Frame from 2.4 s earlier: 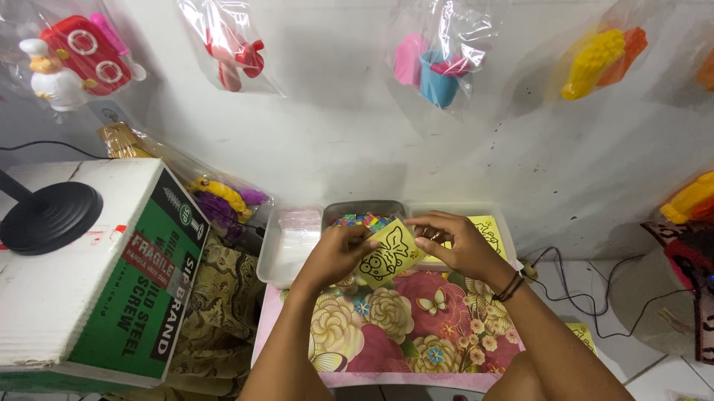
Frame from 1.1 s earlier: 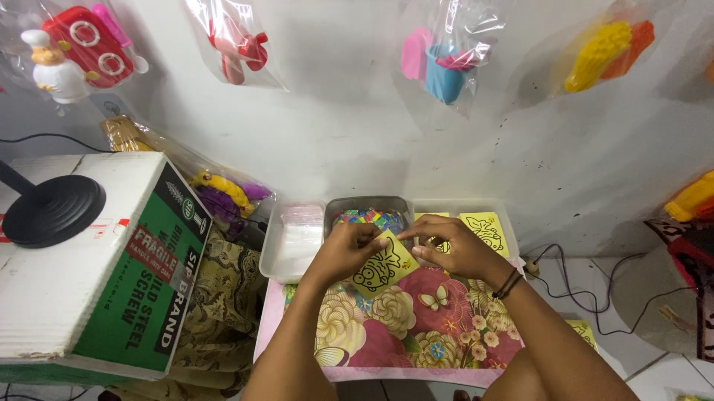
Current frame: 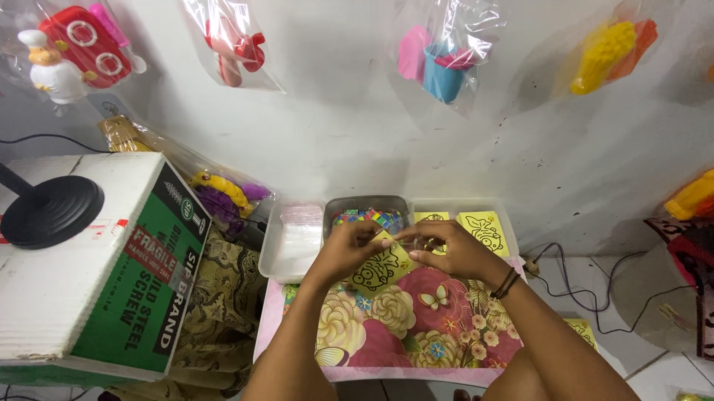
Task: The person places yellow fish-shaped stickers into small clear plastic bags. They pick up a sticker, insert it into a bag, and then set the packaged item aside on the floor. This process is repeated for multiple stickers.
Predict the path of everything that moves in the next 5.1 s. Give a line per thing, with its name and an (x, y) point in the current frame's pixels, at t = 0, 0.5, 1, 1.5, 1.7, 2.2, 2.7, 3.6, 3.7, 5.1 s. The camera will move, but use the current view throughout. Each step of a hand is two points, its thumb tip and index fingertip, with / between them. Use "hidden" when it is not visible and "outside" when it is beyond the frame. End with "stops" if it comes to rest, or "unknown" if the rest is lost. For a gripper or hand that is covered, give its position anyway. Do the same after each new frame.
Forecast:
yellow fish sticker card: (383, 264) (386, 260) (394, 236) (386, 213) (387, 219) (393, 227) (397, 223) (394, 228) (394, 228) (389, 232)
small clear plastic bag: (408, 246) (405, 243) (411, 224) (406, 209) (407, 217) (411, 226) (415, 223) (413, 227) (412, 227) (407, 232)
left hand: (387, 248)/(387, 246) (386, 238)/(389, 236) (369, 246)/(368, 229) (352, 218)/(353, 204) (354, 220)/(355, 205) (360, 224)/(360, 209) (368, 226)/(369, 224) (369, 225)/(372, 223) (368, 225)/(371, 223) (367, 232)/(371, 225)
right hand: (413, 256)/(400, 241) (418, 238)/(408, 230) (432, 217)/(425, 207) (470, 199)/(437, 201) (445, 211)/(433, 205) (427, 227)/(426, 229) (431, 221)/(430, 227) (429, 227)/(428, 232) (429, 225)/(428, 231) (429, 231)/(429, 227)

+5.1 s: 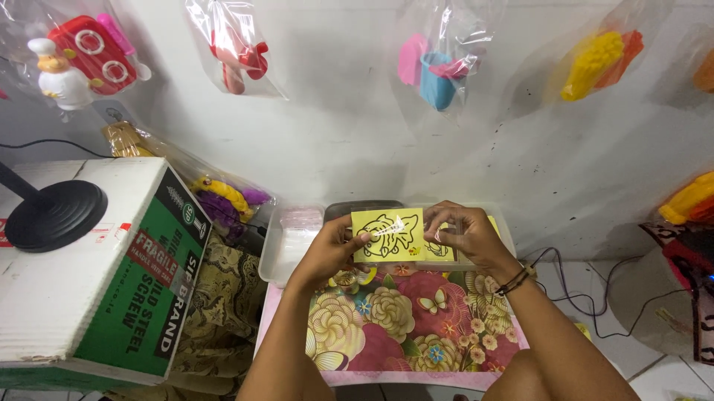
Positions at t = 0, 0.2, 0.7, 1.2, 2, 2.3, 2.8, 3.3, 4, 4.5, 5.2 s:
yellow fish sticker card: (388, 235) (385, 235) (392, 242) (394, 238) (390, 238) (388, 236) (380, 231) (382, 231) (354, 208) (332, 193) (336, 197)
small clear plastic bag: (406, 235) (404, 235) (408, 242) (410, 239) (408, 241) (407, 238) (398, 231) (398, 230) (366, 204) (345, 185) (348, 190)
left hand: (366, 236)/(370, 228) (364, 233)/(368, 224) (366, 239)/(372, 231) (372, 233)/(374, 241) (369, 241)/(370, 240) (368, 239)/(369, 238) (367, 231)/(369, 233) (369, 235)/(370, 235) (342, 214)/(342, 218) (321, 203)/(325, 206) (323, 204)/(326, 210)
right hand: (428, 235)/(427, 231) (431, 232)/(426, 222) (415, 253)/(406, 227) (412, 259)/(405, 213) (415, 268)/(403, 213) (420, 261)/(409, 209) (422, 248)/(416, 209) (423, 248)/(415, 206) (429, 228)/(425, 193) (417, 239)/(411, 230) (371, 250)/(379, 244)

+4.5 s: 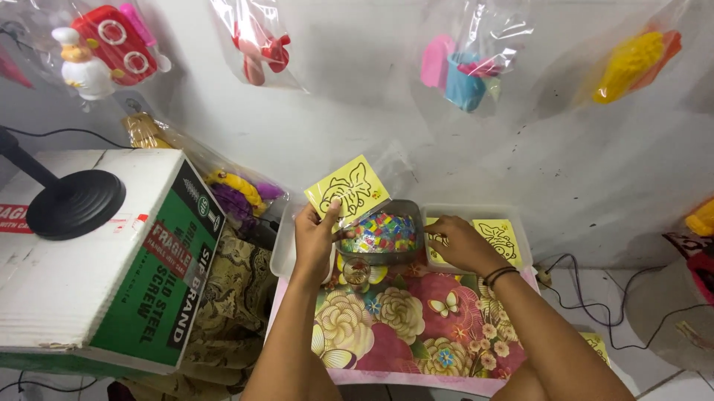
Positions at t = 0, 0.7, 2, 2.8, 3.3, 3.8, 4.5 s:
yellow fish sticker card: (347, 192) (350, 195) (361, 207) (373, 213) (393, 230) (392, 230) (387, 232)
small clear plastic bag: (360, 184) (363, 189) (376, 202) (389, 211) (407, 228) (406, 228) (401, 232)
bunch of small colorful packets: hidden hidden hidden (438, 210) (417, 236) (417, 229) (401, 240)
left hand: (335, 201)/(339, 204) (337, 202)/(340, 208) (348, 212)/(349, 215) (362, 220)/(363, 223) (381, 232)/(381, 239) (375, 230)/(377, 234) (372, 234)/(373, 235)
right hand: (430, 241)/(424, 231) (383, 251)/(391, 244) (424, 228)/(419, 211) (452, 206)/(450, 200) (433, 226)/(436, 220) (429, 226)/(436, 218) (423, 232)/(423, 227)

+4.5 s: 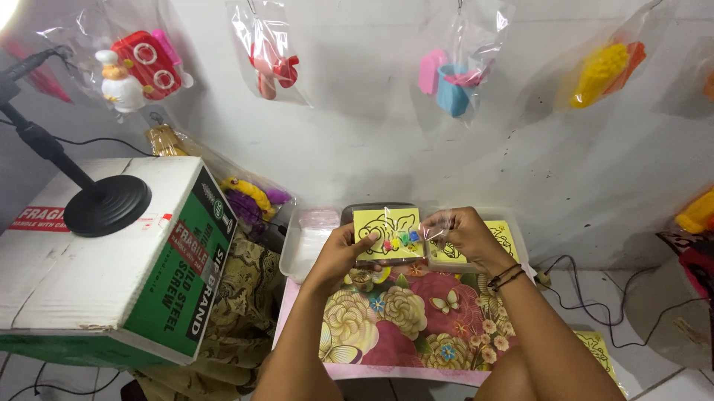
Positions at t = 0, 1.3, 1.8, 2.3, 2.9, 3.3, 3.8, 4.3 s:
yellow fish sticker card: (388, 233) (394, 247) (395, 251) (394, 252) (391, 251) (365, 226) (349, 221) (344, 222)
small clear plastic bag: (402, 232) (407, 245) (408, 250) (407, 250) (403, 250) (378, 224) (361, 215) (356, 217)
bunch of small colorful packets: (402, 239) (394, 238) (392, 238) (388, 239) (384, 237) (351, 217) (336, 213) (333, 213)
left hand: (374, 234)/(376, 236) (378, 254)/(380, 238) (375, 243)/(378, 248) (378, 245)/(378, 251) (374, 242)/(375, 252) (346, 223)/(351, 229) (333, 218)/(336, 228) (327, 220)/(331, 229)
right hand: (422, 232)/(422, 227) (409, 233)/(414, 232) (404, 240)/(404, 241) (396, 241)/(406, 245) (395, 240)/(408, 248) (416, 204)/(427, 235) (389, 266)/(379, 257) (380, 278)/(375, 276)

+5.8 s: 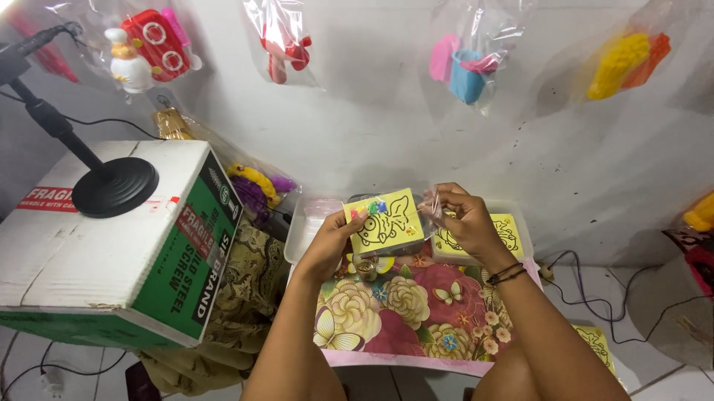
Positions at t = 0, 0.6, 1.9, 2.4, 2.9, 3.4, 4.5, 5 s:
yellow fish sticker card: (384, 221) (394, 225) (400, 229) (399, 226) (390, 216) (407, 214) (413, 247) (412, 237)
small clear plastic bag: (395, 217) (403, 224) (411, 227) (411, 224) (402, 213) (417, 209) (414, 236) (412, 230)
bunch of small colorful packets: (371, 209) (383, 213) (389, 218) (389, 214) (378, 207) (401, 221) (416, 259) (416, 246)
left hand: (363, 209)/(366, 222) (387, 218)/(387, 221) (394, 232)/(390, 225) (395, 228)/(390, 220) (386, 220)/(380, 214) (400, 224)/(396, 221) (392, 223)/(386, 199) (393, 223)/(392, 208)
right hand: (425, 211)/(422, 203) (420, 227)/(417, 218) (458, 197)/(420, 221) (475, 191)/(426, 222) (450, 201)/(453, 203) (441, 215)/(460, 176) (435, 221)/(446, 182) (431, 223)/(430, 207)

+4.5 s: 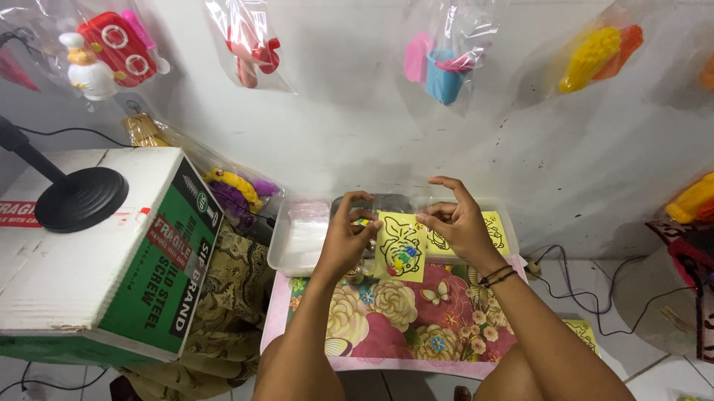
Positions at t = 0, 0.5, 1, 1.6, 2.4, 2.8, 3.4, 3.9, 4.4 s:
yellow fish sticker card: (399, 246) (398, 236) (399, 236) (394, 238) (387, 247) (381, 250) (366, 244) (357, 244) (353, 243)
small clear plastic bag: (400, 235) (398, 230) (399, 233) (394, 237) (387, 246) (381, 249) (365, 243) (357, 243) (353, 242)
bunch of small colorful packets: (403, 258) (403, 245) (405, 240) (398, 243) (391, 258) (386, 260) (370, 253) (361, 254) (358, 251)
left hand: (378, 223)/(371, 198) (379, 223)/(378, 208) (373, 223)/(374, 220) (368, 224)/(369, 227) (356, 224)/(356, 229) (351, 222)/(350, 229) (336, 224)/(336, 223) (339, 225)/(329, 220) (342, 223)/(328, 226)
right hand: (421, 219)/(430, 179) (416, 222)/(416, 205) (419, 223)/(415, 215) (412, 225)/(409, 218) (408, 222)/(401, 217) (400, 224)/(397, 217) (387, 221)/(384, 217) (381, 220)/(377, 216) (649, 228)/(626, 185)

